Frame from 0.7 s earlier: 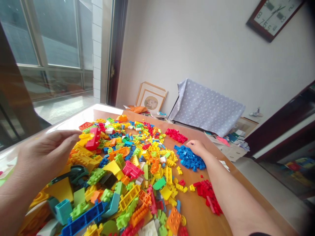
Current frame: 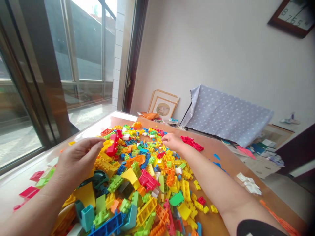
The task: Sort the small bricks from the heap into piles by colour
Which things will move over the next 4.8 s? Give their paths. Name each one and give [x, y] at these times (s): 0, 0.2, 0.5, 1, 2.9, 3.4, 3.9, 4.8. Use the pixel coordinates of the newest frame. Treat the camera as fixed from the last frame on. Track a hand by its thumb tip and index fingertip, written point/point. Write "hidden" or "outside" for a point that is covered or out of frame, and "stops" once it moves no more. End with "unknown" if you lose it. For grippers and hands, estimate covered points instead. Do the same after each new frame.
right hand: [165, 143]/[162, 142] [158, 144]/[154, 143] [157, 145]/[153, 144] [156, 143]/[155, 143] [214, 161]/[218, 165] [210, 153]/[210, 157] [173, 140]/[172, 138] [150, 138]/[152, 140]

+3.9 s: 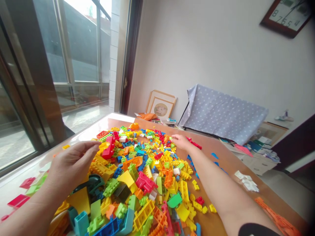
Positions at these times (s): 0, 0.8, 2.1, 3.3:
left hand: [100, 148]/[100, 146] [101, 149]/[101, 147] [89, 141]/[90, 137] [160, 134]/[158, 134]
right hand: [171, 141]/[169, 138] [147, 139]/[150, 141] [188, 147]/[187, 148] [190, 190]/[187, 191]

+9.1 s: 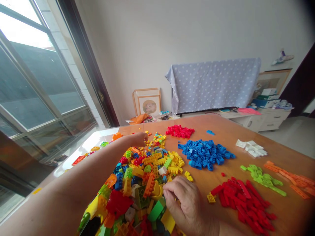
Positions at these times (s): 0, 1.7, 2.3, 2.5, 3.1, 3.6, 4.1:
bunch of small orange bricks: hidden hidden [189, 165] [192, 168] [193, 175] [193, 174] [188, 175]
left hand: [143, 147]/[146, 143] [156, 134]/[154, 133] [191, 161]/[192, 157] [182, 144]/[184, 144] [159, 137]/[157, 136] [158, 138]/[154, 137] [178, 151]/[182, 150]
right hand: [170, 193]/[166, 196] [172, 192]/[169, 193] [200, 156]/[189, 160] [196, 157]/[191, 159] [190, 162]/[188, 167] [190, 163]/[188, 168] [192, 160]/[183, 166]

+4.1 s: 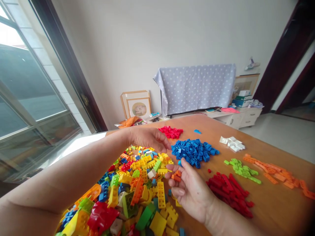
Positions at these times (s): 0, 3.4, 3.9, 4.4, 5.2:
bunch of small orange bricks: [177, 176] [176, 187] stops
left hand: [165, 152]/[170, 150] [138, 159]/[145, 152] unknown
right hand: [180, 160]/[171, 167] [169, 173]/[166, 179] stops

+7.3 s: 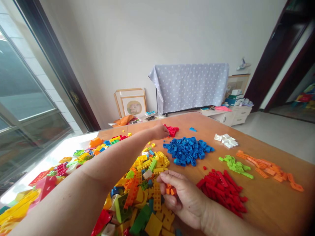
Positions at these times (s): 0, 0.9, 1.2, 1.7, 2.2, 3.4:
left hand: [167, 136]/[167, 137] [173, 134]/[172, 137] [163, 134]/[163, 136] [146, 167]/[152, 162] [117, 170]/[121, 170] unknown

